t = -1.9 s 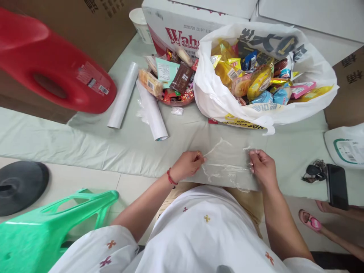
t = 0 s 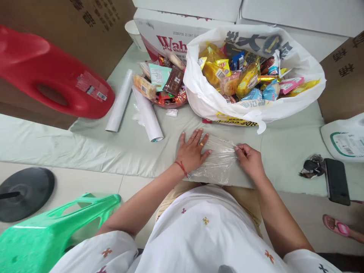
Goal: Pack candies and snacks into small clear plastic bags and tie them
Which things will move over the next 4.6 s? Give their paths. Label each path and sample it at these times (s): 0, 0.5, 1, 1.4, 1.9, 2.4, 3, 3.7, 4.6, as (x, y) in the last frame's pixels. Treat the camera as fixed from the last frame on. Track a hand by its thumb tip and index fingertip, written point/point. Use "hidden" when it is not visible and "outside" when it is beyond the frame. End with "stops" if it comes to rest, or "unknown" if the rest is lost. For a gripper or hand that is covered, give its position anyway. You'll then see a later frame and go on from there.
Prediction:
clear plastic film sheet: (215, 159) (214, 156) (210, 153) (207, 154) (208, 154) (208, 158) (207, 158) (208, 157) (204, 155)
right hand: (237, 148)/(236, 153) (233, 131)/(235, 134) (224, 173)/(226, 173) (237, 178)/(240, 181) (197, 178)/(195, 174) (188, 193)/(187, 195) (225, 161)/(227, 163) (241, 157)/(241, 160) (230, 151)/(232, 138)

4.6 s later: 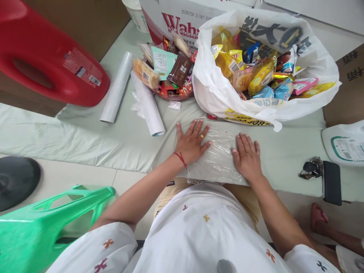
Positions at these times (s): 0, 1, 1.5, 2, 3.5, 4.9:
clear plastic film sheet: (216, 155) (216, 155) (216, 155) (216, 155) (212, 158) (206, 164)
left hand: (211, 142)/(209, 127) (207, 142)/(208, 132) (202, 152)/(202, 133) (195, 150)/(198, 135) (189, 136)/(190, 138) (200, 152)/(205, 143)
right hand: (234, 150)/(236, 136) (189, 180)/(185, 169) (220, 183)/(219, 165) (295, 112)/(289, 100) (199, 182)/(195, 183) (236, 170)/(236, 156)

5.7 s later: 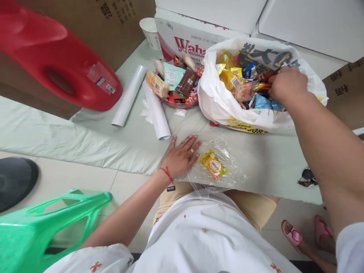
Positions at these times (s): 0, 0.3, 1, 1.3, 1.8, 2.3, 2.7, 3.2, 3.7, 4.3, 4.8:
clear plastic film sheet: (216, 167) (216, 167) (216, 167) (216, 167) (216, 167) (207, 172) (208, 170) (215, 173) (210, 172) (207, 159) (205, 158)
yellow wrapped cake packet: (214, 165) (214, 165) (214, 165) (214, 165) (214, 165) (214, 165) (204, 170) (211, 180) (203, 164) stops
gold candy stick: (264, 86) (249, 109) (217, 156) (219, 157) (216, 160) (217, 165) (219, 166) (214, 163) (212, 161) (211, 159) (211, 157)
left hand: (198, 154)/(202, 142) (197, 153)/(202, 142) (196, 152)/(202, 143) (191, 151)/(194, 140) (189, 151)/(190, 143) (193, 191)/(189, 196) (195, 153)/(209, 153) (183, 157)/(190, 161) (201, 152)/(200, 156) (199, 136)/(198, 140) (199, 135)/(198, 139)

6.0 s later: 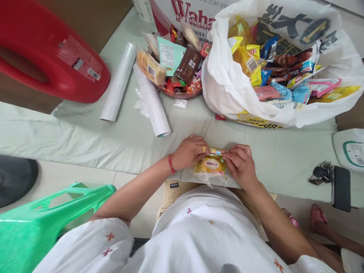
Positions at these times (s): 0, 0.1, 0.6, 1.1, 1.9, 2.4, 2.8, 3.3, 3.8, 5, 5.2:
clear plastic film sheet: (212, 165) (212, 166) (215, 167) (211, 165) (207, 160) (207, 156) (210, 157) (209, 156) (223, 161) stops
yellow wrapped cake packet: (210, 165) (210, 165) (213, 165) (209, 168) (208, 163) (208, 160) (210, 159) (212, 159) (219, 164) stops
gold candy stick: (214, 152) (216, 152) (219, 153) (218, 153) (208, 150) (208, 148) (211, 148) (211, 149) (225, 153) stops
left hand: (209, 152)/(207, 156) (208, 153)/(206, 158) (211, 156)/(212, 161) (210, 161)/(217, 163) (202, 164)/(197, 158) (191, 142)/(188, 149) (195, 137)/(187, 146) (197, 139)/(195, 141) (218, 157)/(223, 145) stops
right hand: (226, 158)/(220, 155) (227, 161)/(221, 158) (220, 184)/(217, 173) (218, 159)/(215, 160) (216, 156)/(216, 160) (217, 155)/(217, 161) (220, 149)/(221, 158) (221, 151)/(224, 155) (240, 152)/(239, 154) (252, 164)/(250, 169) (238, 157)/(240, 153)

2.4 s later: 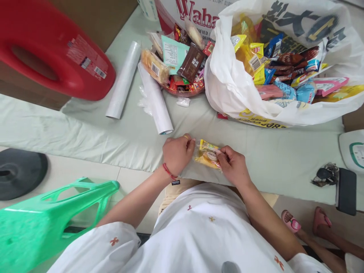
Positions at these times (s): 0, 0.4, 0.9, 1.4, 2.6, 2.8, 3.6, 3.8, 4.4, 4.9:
clear plastic film sheet: (208, 155) (211, 155) (210, 154) (223, 159) (226, 160) (224, 159) (223, 159) (221, 158) (217, 156) (221, 156)
yellow wrapped cake packet: (209, 158) (210, 157) (212, 157) (219, 163) (221, 162) (221, 163) (220, 163) (219, 162) (216, 159) (220, 160)
gold candy stick: (209, 146) (212, 147) (213, 147) (226, 152) (226, 150) (226, 150) (222, 148) (221, 149) (219, 149) (216, 146)
left hand: (193, 140)/(189, 147) (196, 135)/(189, 144) (198, 138)/(196, 139) (219, 155)/(225, 144) (219, 154)/(223, 144) (219, 154)/(224, 144) (226, 161)/(226, 148) (226, 161)/(226, 148) (220, 163)/(226, 143) (219, 158)/(227, 143)
right hand: (218, 153)/(218, 159) (221, 148)/(222, 156) (222, 150)/(225, 153) (241, 151)/(240, 153) (253, 164)/(251, 168) (239, 156)/(241, 152) (237, 156)/(240, 157) (231, 157)/(237, 157) (213, 170)/(218, 153) (227, 168)/(231, 146)

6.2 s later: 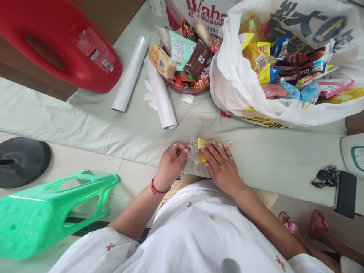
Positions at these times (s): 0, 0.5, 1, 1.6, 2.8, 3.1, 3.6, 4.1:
clear plastic film sheet: (201, 151) (215, 150) (218, 149) (214, 152) hidden hidden hidden hidden
yellow wrapped cake packet: (206, 155) (214, 155) (216, 152) (212, 155) hidden hidden hidden hidden
gold candy stick: (214, 144) (218, 143) (225, 146) (225, 147) hidden hidden hidden hidden
small folded whitish plastic piece: (187, 99) (187, 99) (187, 99) (187, 99) (187, 99) (187, 99) (188, 98) (239, 140)
left hand: (189, 149)/(186, 154) (212, 170)/(218, 149) (213, 157)/(214, 147) (215, 144)/(209, 139) (190, 148)/(190, 148) (176, 128)/(178, 127) (189, 106)/(194, 103) (240, 136)/(234, 136)
right hand: (207, 163)/(201, 149) (213, 165)/(217, 141) (246, 158)/(254, 136) (223, 158)/(219, 151) unknown

